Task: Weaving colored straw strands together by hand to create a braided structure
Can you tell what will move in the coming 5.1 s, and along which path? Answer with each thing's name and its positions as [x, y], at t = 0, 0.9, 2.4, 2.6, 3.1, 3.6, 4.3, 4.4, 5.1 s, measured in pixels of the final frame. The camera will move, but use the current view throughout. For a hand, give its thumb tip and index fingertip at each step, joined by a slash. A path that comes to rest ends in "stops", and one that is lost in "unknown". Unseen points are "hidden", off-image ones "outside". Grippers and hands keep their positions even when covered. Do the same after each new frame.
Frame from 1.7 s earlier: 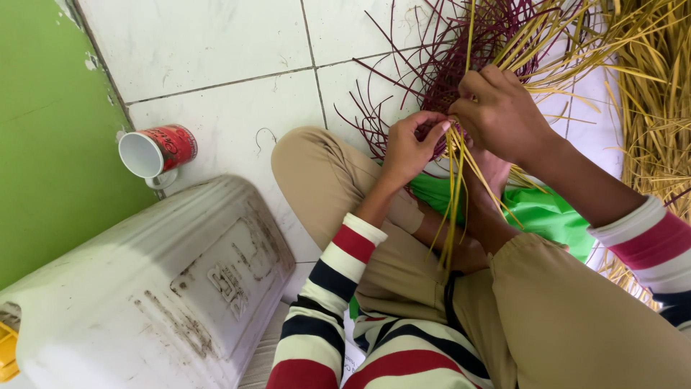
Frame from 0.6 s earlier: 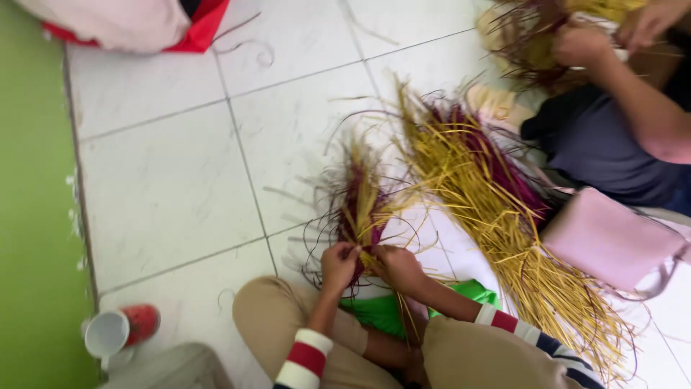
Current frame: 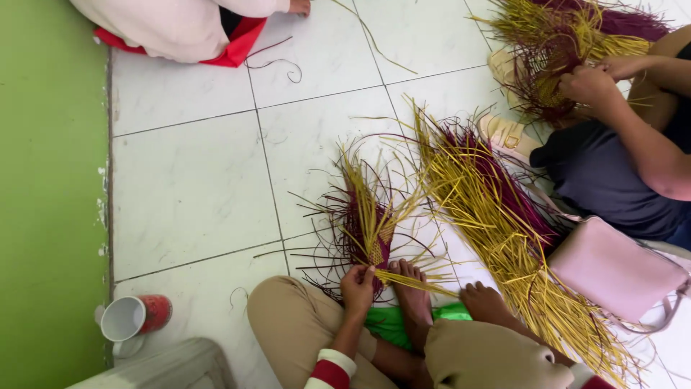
right hand: [468, 308]/[463, 296] [373, 266]/[378, 264] [377, 277]/[372, 275] [377, 268]/[368, 264] [367, 260]/[366, 260] [375, 278]/[370, 278] [379, 280]/[380, 274] [377, 278]/[382, 274] [369, 264]/[371, 267]

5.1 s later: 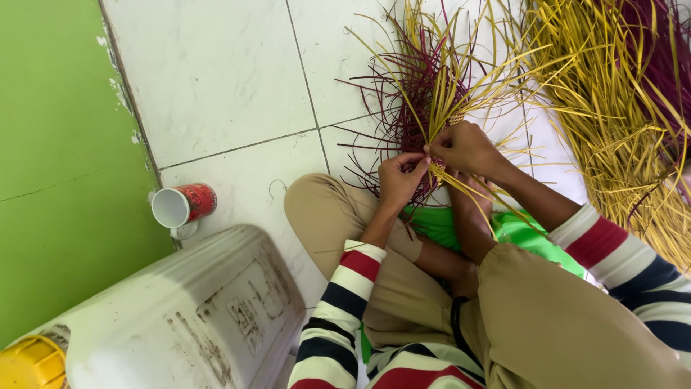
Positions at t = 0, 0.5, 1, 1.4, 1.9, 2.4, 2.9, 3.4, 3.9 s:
right hand: [429, 154]/[430, 157] [422, 153]/[416, 150] [431, 151]/[430, 145] [436, 152]/[435, 149] [438, 146]/[428, 140] [435, 155]/[435, 145] [436, 174]/[429, 170] [443, 130]/[446, 135] [458, 143]/[463, 138]

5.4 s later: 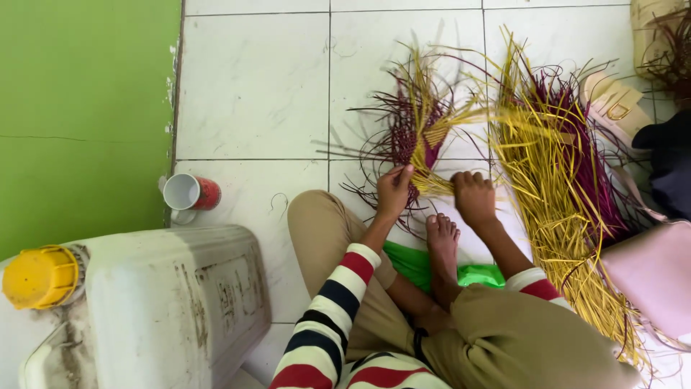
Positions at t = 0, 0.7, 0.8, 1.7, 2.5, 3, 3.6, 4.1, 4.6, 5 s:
yellow and maroon woven straw piece: [423, 146] [416, 171] [416, 167] [419, 166] [415, 180] [415, 179] [425, 170] [407, 188] [404, 188] [418, 176]
left hand: [412, 166]/[413, 167] [414, 217]/[405, 220] [419, 194]/[416, 197] [430, 169]/[428, 173] [419, 190]/[415, 189] [424, 192]/[418, 191] [439, 179]/[429, 187] [411, 196]/[417, 198] [396, 184]/[393, 185] [420, 178]/[414, 177]
right hand: [457, 184]/[458, 181] [453, 189]/[447, 178] [447, 171]/[439, 161] [432, 186]/[431, 181] [437, 182]/[418, 166] [429, 195]/[437, 178] [434, 177]/[451, 142] [409, 213]/[429, 207] [406, 215]/[423, 213] [409, 209]/[432, 201]

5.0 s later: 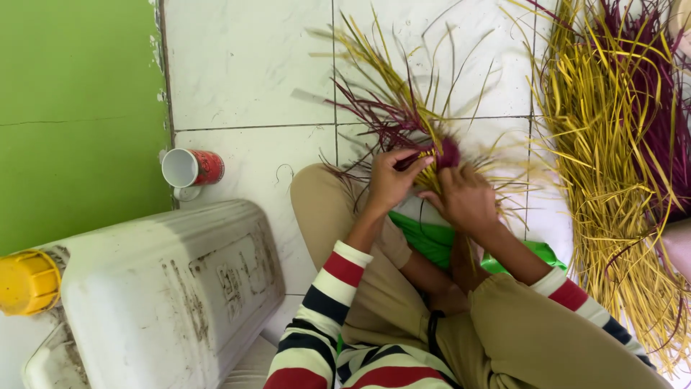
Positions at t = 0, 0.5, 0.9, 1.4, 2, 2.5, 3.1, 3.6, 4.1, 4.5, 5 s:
yellow and maroon woven straw piece: [432, 153] [436, 144] [431, 146] [432, 141] [439, 141] [439, 140] [442, 142] [442, 147] [439, 150] [440, 150] [446, 161]
left hand: [433, 159]/[426, 155] [432, 170]/[428, 166] [415, 164]/[412, 151] [428, 173]/[432, 172] [420, 167]/[420, 159] [419, 165]/[422, 150] [431, 158]/[436, 159] [419, 152]/[420, 161] [413, 154]/[417, 163] [432, 155]/[423, 157] [437, 166]/[434, 164]
right hand: [421, 193]/[449, 183] [448, 158]/[426, 173] [427, 191]/[426, 181] [425, 165]/[428, 149] [427, 158]/[434, 146] [445, 147]/[443, 143] [432, 147]/[444, 141] [438, 155]/[441, 154] [438, 178]/[441, 174] [441, 179]/[443, 175] [560, 169]/[595, 155]

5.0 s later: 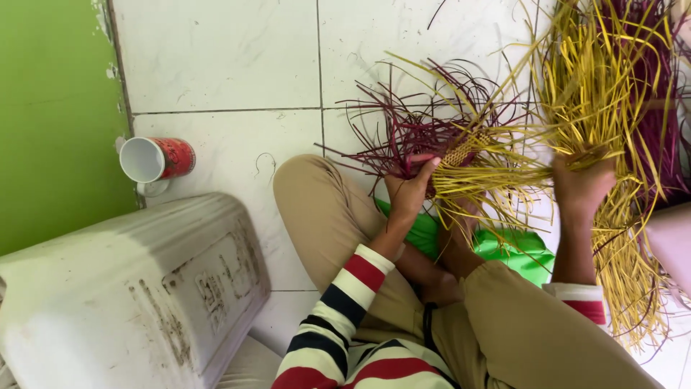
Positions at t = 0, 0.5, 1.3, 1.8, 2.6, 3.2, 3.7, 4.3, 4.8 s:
yellow and maroon woven straw piece: [446, 153] [446, 155] [443, 160] [436, 164] [444, 163] stops
left hand: [436, 159]/[432, 156] [436, 158]/[432, 157] [432, 169]/[413, 165] [465, 296]/[472, 292] [430, 170]/[427, 171] [427, 171]/[429, 171] [427, 170]/[426, 171] [433, 180]/[426, 177] [431, 180]/[420, 186]
right hand: [560, 162]/[597, 148] [580, 295]/[563, 267] [433, 208]/[464, 189] [437, 203]/[451, 195] [445, 184]/[449, 185] [441, 169]/[445, 168] [435, 190]/[438, 188] [461, 150]/[457, 142] [463, 160]/[465, 156]

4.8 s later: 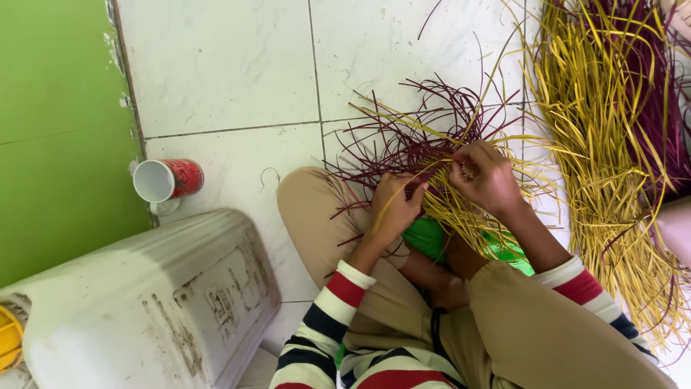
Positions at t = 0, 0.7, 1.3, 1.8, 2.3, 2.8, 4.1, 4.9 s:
yellow and maroon woven straw piece: [437, 171] [444, 169] [442, 169] [441, 168] [444, 166] [461, 119] [444, 149] [439, 150]
left hand: [426, 185]/[416, 192] [447, 162]/[442, 159] [439, 154]/[433, 143] [435, 158]/[433, 144] [454, 150]/[433, 155] [465, 107]/[462, 101] [438, 169]/[431, 158] [408, 150]/[429, 148]
right hand: [456, 163]/[457, 159] [458, 156]/[457, 147] [454, 191]/[446, 187] [448, 170]/[463, 156] [453, 185]/[450, 174] [435, 167]/[486, 108] [445, 167]/[436, 162] [440, 151]/[443, 142]

